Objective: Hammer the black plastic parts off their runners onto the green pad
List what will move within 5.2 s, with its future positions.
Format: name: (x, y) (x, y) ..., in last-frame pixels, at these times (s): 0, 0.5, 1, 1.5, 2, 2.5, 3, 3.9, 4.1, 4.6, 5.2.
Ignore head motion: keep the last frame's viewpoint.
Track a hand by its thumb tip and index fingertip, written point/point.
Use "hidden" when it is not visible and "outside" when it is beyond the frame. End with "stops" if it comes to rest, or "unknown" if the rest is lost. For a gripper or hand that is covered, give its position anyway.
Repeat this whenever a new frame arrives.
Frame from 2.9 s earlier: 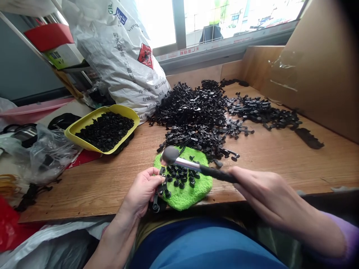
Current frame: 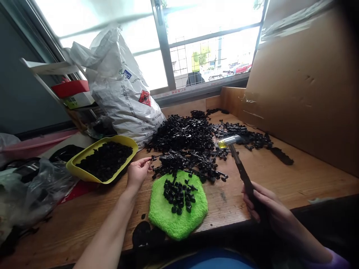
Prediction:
small hammer with yellow tip: (241, 169) (238, 168) (239, 171) (236, 171) (237, 171) (238, 172) (238, 173) (238, 174) (238, 174) (225, 183) (202, 203)
black plastic runner: hidden hidden (136, 172) (130, 198) (138, 196) (145, 201) (154, 211) (166, 220) (167, 220) (167, 223) (167, 223)
left hand: (151, 161)/(151, 158) (153, 143)/(152, 140) (140, 180)/(140, 167) (118, 199)/(123, 190) (135, 189)/(133, 185) (141, 207)/(146, 196) (156, 212)/(152, 202) (172, 216)/(166, 207) stops
right hand: (252, 189)/(244, 195) (251, 189)/(243, 192) (253, 188)/(246, 195) (249, 191)/(242, 195) (250, 191)/(242, 196) (250, 192)/(242, 196) (250, 192)/(241, 195) (252, 193)/(247, 202) (253, 194)/(255, 210) (243, 203)/(237, 207) (232, 217)/(224, 218)

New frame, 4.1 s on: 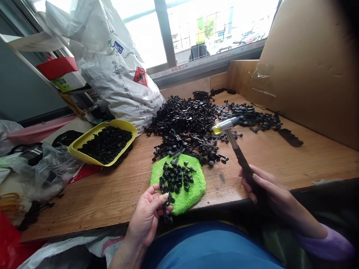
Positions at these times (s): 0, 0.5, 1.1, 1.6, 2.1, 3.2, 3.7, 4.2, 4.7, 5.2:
small hammer with yellow tip: (240, 155) (225, 164) (200, 184) (203, 176) (207, 177) (212, 187) stops
black plastic runner: (165, 198) (165, 201) (165, 201) (164, 200) (159, 196) (158, 197) (165, 199) (148, 193) (151, 179) (152, 175)
left hand: (169, 194)/(164, 186) (169, 194)/(163, 187) (169, 192)/(163, 186) (169, 193)/(164, 188) (163, 192)/(156, 187) (163, 198)/(161, 194) (171, 195)/(167, 193) (149, 192)/(147, 189) (154, 176)/(152, 175) (155, 173)/(153, 172)
right hand: (254, 175)/(254, 191) (242, 183)/(235, 187) (229, 196)/(222, 197) (229, 193)/(230, 202) (235, 192)/(227, 195) (241, 202)/(235, 204) (242, 202)/(233, 203) stops

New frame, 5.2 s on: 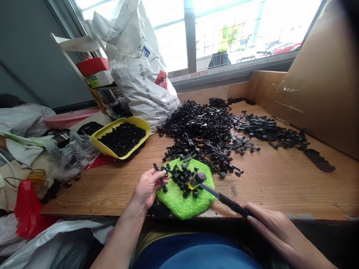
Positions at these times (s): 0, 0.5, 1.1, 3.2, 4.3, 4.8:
small hammer with yellow tip: (221, 197) (219, 192) (195, 175) (242, 167) hidden (241, 164)
bare black plastic runner: (188, 158) (188, 158) (188, 158) (188, 158) (68, 238) hidden
left hand: (165, 173)/(164, 172) (167, 172)/(165, 171) (167, 172)/(164, 174) (164, 164)/(163, 165) (70, 238)/(77, 224) unknown
right hand: (252, 220)/(243, 218) (247, 211)/(245, 218) (218, 186)/(224, 194) (256, 188)/(245, 192) unknown

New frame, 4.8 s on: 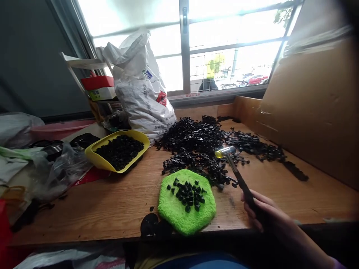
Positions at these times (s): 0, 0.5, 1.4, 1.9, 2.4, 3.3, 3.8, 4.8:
small hammer with yellow tip: (238, 176) (240, 177) (244, 175) (240, 174) (241, 176) (235, 178) (194, 180) (207, 179)
black plastic runner: hidden hidden (162, 161) (151, 192) (156, 190) (162, 183) (163, 183) (161, 185)
right hand: (253, 197)/(246, 201) (253, 197)/(244, 199) (258, 196)/(249, 198) (254, 196)/(247, 198) (253, 198)/(246, 199) (248, 198)/(241, 202) (213, 192)/(215, 199) (225, 194)/(226, 201)

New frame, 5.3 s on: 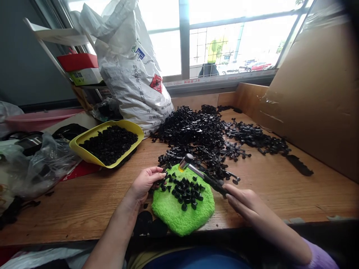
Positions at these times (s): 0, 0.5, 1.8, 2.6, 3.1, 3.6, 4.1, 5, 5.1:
small hammer with yellow tip: (207, 179) (202, 172) (254, 174) (252, 169) (253, 170) (251, 172) (249, 169) stops
small black plastic part: hidden hidden hidden hidden hidden hidden (168, 184) (173, 174) (173, 174)
right hand: (227, 195)/(228, 204) (221, 190)/(219, 195) (268, 192)/(258, 201) (259, 192)/(251, 193) stops

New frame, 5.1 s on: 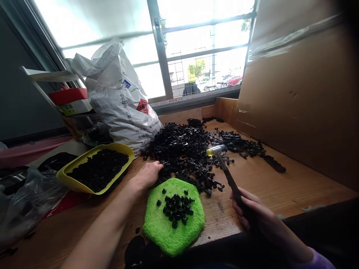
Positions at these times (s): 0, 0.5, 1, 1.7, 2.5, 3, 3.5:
small hammer with yellow tip: (228, 175) (228, 176) (228, 176) (227, 177) (182, 201) (186, 184) (196, 182)
black plastic runner: hidden (139, 160) (134, 198) (153, 190) (150, 192) (151, 192) (156, 190)
left hand: (159, 173)/(164, 172) (140, 159)/(140, 158) (132, 199)/(133, 197) (155, 191)/(151, 189) (155, 192)/(149, 193) (155, 192)/(149, 193) (157, 188)/(155, 185)
right hand: (240, 196)/(234, 199) (241, 196)/(235, 198) (239, 197)/(233, 200) (239, 197)/(232, 199) (204, 211)/(205, 216) (205, 200)/(204, 204) (214, 198)/(211, 199)

